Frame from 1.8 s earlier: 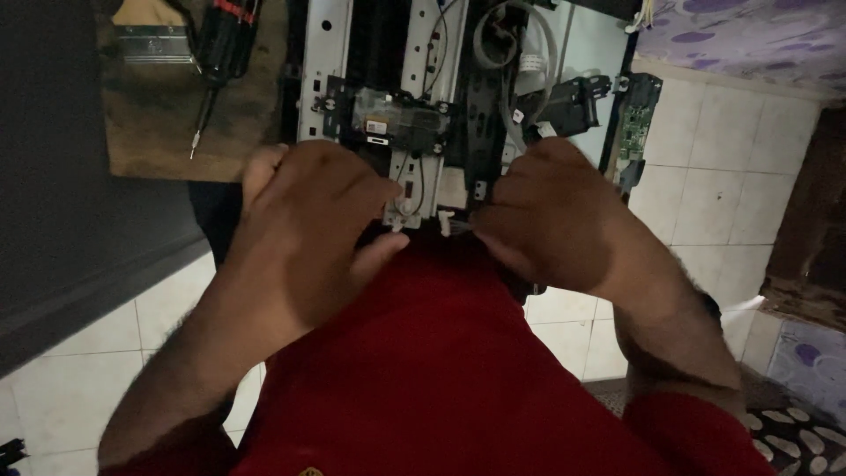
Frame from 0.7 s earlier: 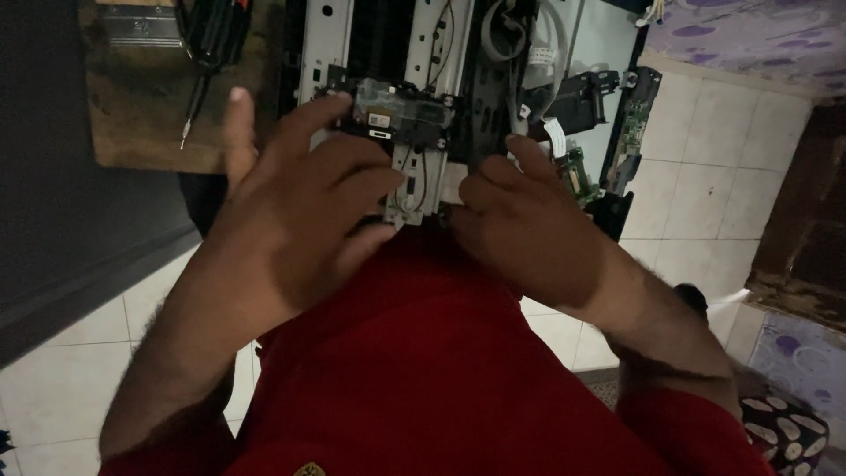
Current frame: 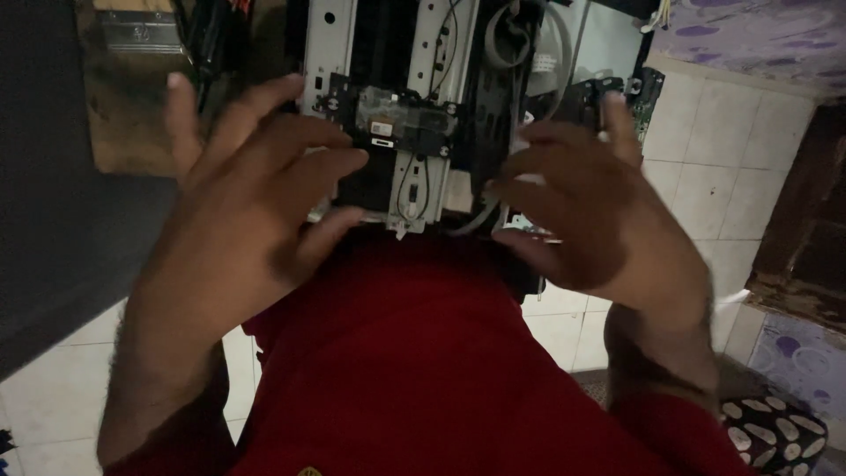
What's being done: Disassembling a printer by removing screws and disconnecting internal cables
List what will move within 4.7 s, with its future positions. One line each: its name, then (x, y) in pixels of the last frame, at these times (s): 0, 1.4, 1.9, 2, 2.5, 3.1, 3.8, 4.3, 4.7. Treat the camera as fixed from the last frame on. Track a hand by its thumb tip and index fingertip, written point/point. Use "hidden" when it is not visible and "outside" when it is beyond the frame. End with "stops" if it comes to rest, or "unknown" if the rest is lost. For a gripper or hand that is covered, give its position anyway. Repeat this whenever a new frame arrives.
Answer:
black printer carriage with label: (399, 123) (399, 123) (385, 118) (381, 116) (380, 114) (379, 111) (391, 121) stops
thin black drive belt: (443, 71) (441, 53) (444, 50) (444, 50) (448, 54) (444, 56) (448, 44) (449, 42) (449, 36)
left hand: (355, 213)/(356, 164) (386, 199)/(398, 205) (403, 200)/(392, 211) (396, 205)/(399, 210) (398, 201)/(411, 205) (375, 207)/(374, 201) (422, 213)/(425, 206) (415, 240)/(413, 232) (430, 233)/(413, 227)
right hand: (503, 233)/(495, 201) (456, 183)/(438, 108) (436, 206)/(418, 205) (439, 209)/(417, 202) (433, 210)/(417, 193) (427, 217)/(435, 212) (430, 206)/(439, 202) outside unknown

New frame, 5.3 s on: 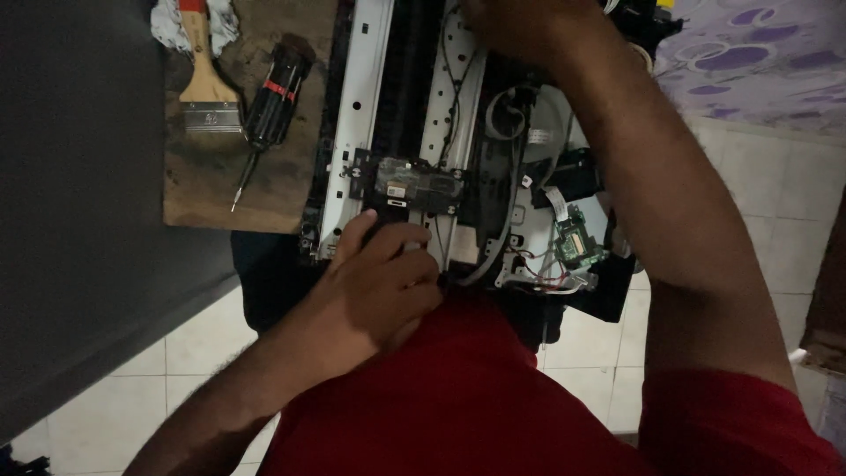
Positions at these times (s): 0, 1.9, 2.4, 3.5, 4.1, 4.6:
thin black drive belt: (453, 112) (487, 142) (507, 142) (504, 156) (507, 182) (478, 178)
left hand: (412, 302)/(429, 303) (460, 309)/(508, 322) (464, 257)/(480, 262) (470, 315)/(464, 323) (506, 268)/(506, 258) (486, 212)/(493, 167)
right hand: (473, 0)/(482, 15) (510, 20)/(492, 31) (517, 49)/(521, 46) (532, 106)/(552, 124) (512, 189)/(497, 182) (488, 152)/(474, 145)

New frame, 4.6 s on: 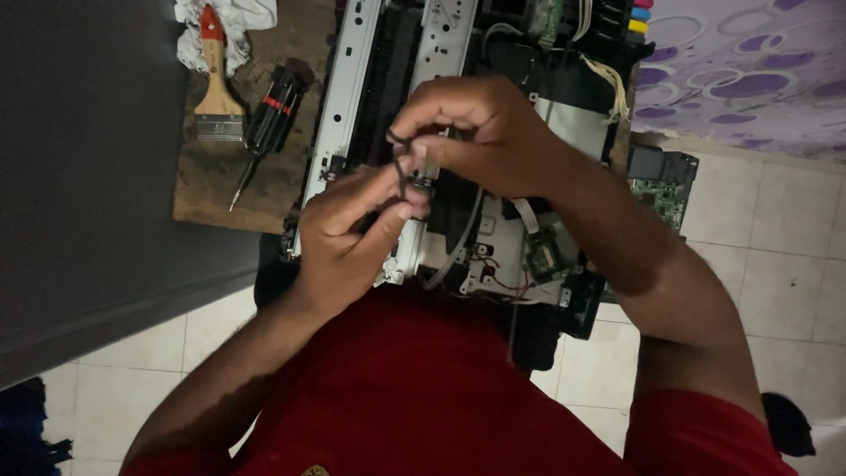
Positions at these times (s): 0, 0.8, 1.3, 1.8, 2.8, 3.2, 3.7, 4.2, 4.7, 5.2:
thin black drive belt: (400, 168) (399, 165) (407, 169) (412, 172) (405, 180) (421, 158) (417, 151) (414, 168) (405, 181) (404, 180)
left hand: (412, 202)/(410, 157) (400, 177)/(390, 173) (408, 177)/(394, 172) (408, 183)/(398, 207) (402, 200)/(375, 204) (375, 260)/(380, 268) (357, 274)/(352, 300) (390, 278)/(364, 272) (399, 193)/(394, 182) (343, 230)/(352, 193)
right hand: (407, 143)/(397, 138) (414, 167)/(398, 150) (405, 157)/(402, 162) (392, 146)/(380, 150) (417, 173)/(434, 184) (434, 126)/(446, 128) (430, 106)/(453, 114) (414, 125)/(436, 131) (411, 191)/(407, 173) (417, 175)/(401, 162)

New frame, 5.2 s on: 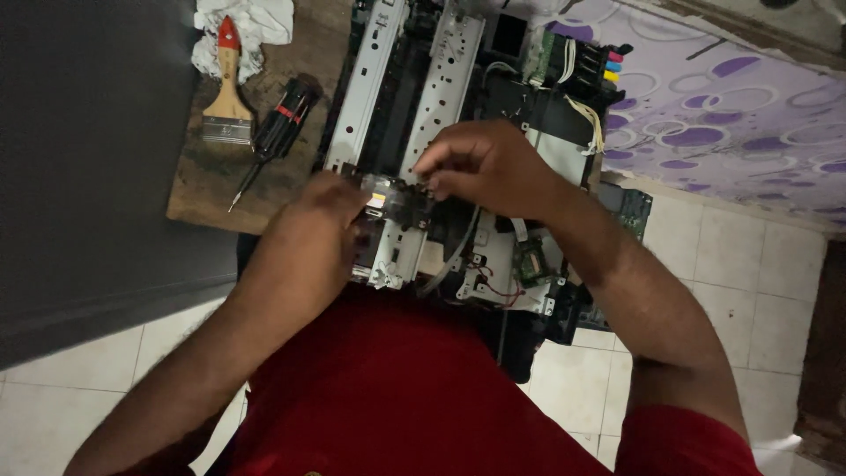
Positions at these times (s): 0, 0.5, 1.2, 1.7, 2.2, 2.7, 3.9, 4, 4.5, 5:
thin black drive belt: (418, 188) (427, 180) (422, 179) (427, 175) (419, 184) (418, 186) (427, 179) (428, 177) (421, 172) (417, 163)
left hand: (357, 231)/(368, 197) (376, 283)/(373, 279) (417, 199)/(423, 168) (426, 200)/(412, 140) (426, 203)/(409, 124) (410, 190)/(412, 181) (434, 185)/(422, 190) (438, 186)/(427, 198) (416, 231)/(404, 231) (406, 252)/(399, 248)
right hand: (430, 184)/(417, 171) (441, 155)/(434, 146) (435, 185)/(429, 169) (436, 166)/(432, 161) (423, 180)/(416, 177) (420, 192)/(417, 187) (431, 175)/(416, 173) (433, 174)/(417, 168) (420, 156)/(406, 161) (429, 166)/(416, 140)

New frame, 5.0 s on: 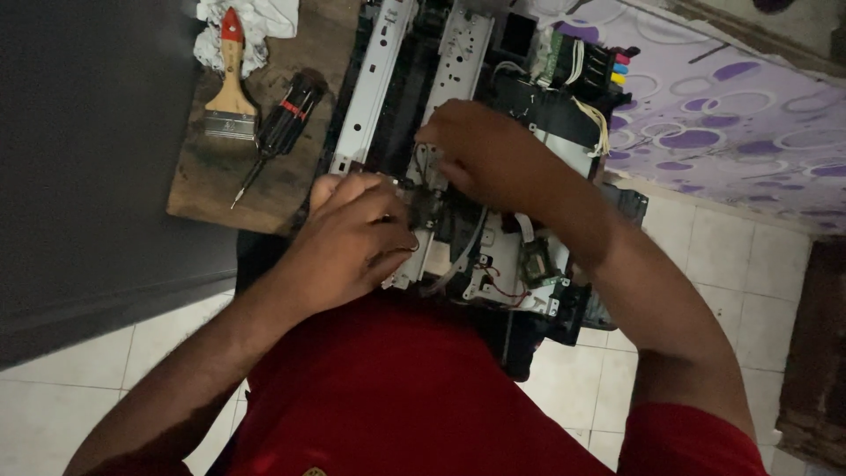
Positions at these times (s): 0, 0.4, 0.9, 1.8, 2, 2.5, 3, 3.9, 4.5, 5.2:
black printer carriage with label: (410, 202) (410, 202) (387, 204) (366, 236) (363, 241) (363, 252) (367, 251) (374, 253) (380, 207) (391, 204)
left hand: (412, 253)/(406, 249) (358, 229)/(374, 165) (351, 223)/(375, 160) (339, 254)/(350, 207) (337, 253)/(353, 210) (323, 235)/(359, 227) (303, 231)/(312, 217) (307, 222)/(307, 248) (325, 190)/(342, 168) (335, 190)/(348, 168)
right hand: (435, 166)/(422, 140) (449, 235)/(447, 191) (441, 243)/(442, 196) (419, 262)/(408, 258) (431, 258)/(428, 247) (428, 268)/(427, 266) (424, 289)/(413, 251) (414, 285)/(407, 246) (418, 248)/(416, 199) (424, 243)/(421, 185)

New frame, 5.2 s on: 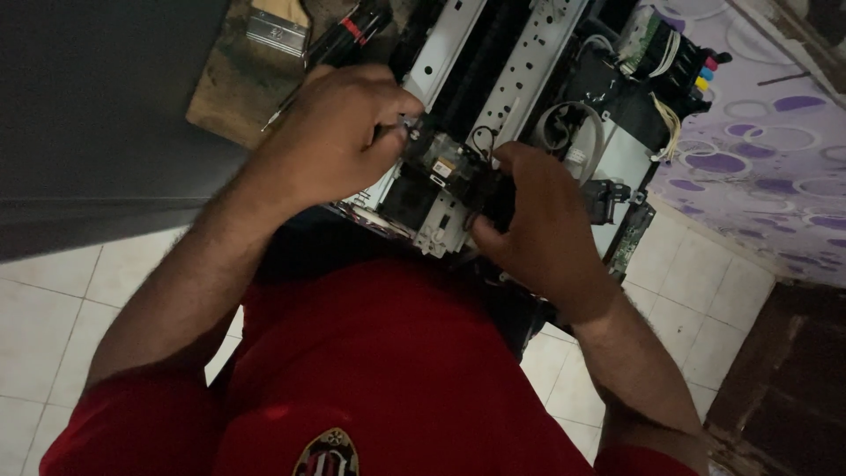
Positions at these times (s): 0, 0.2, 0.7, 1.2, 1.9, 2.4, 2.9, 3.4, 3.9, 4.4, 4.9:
opened printer chassis: (516, 130) (516, 130) (516, 130) (516, 130) (524, 120) (519, 128) (518, 134) (531, 139) (561, 157) (587, 181) (584, 177)
left hand: (402, 139)/(419, 117) (401, 140)/(421, 113) (395, 139)/(416, 113) (407, 117)/(412, 48) (371, 110)/(383, 49) (367, 87)/(373, 46) (374, 99)/(381, 46) (381, 148)/(376, 97) (455, 268)/(438, 172) (449, 340)/(466, 215) (441, 62)/outside
right hand: (480, 217)/(495, 154) (479, 214)/(487, 162) (466, 233)/(490, 150) (666, 254)/(712, 159) (721, 235)/(696, 193) (708, 206)/(662, 159) (705, 273)/(645, 217) (751, 288)/(694, 233) (688, 344)/(656, 281) (752, 355)/(694, 286) (703, 385)/(631, 291)

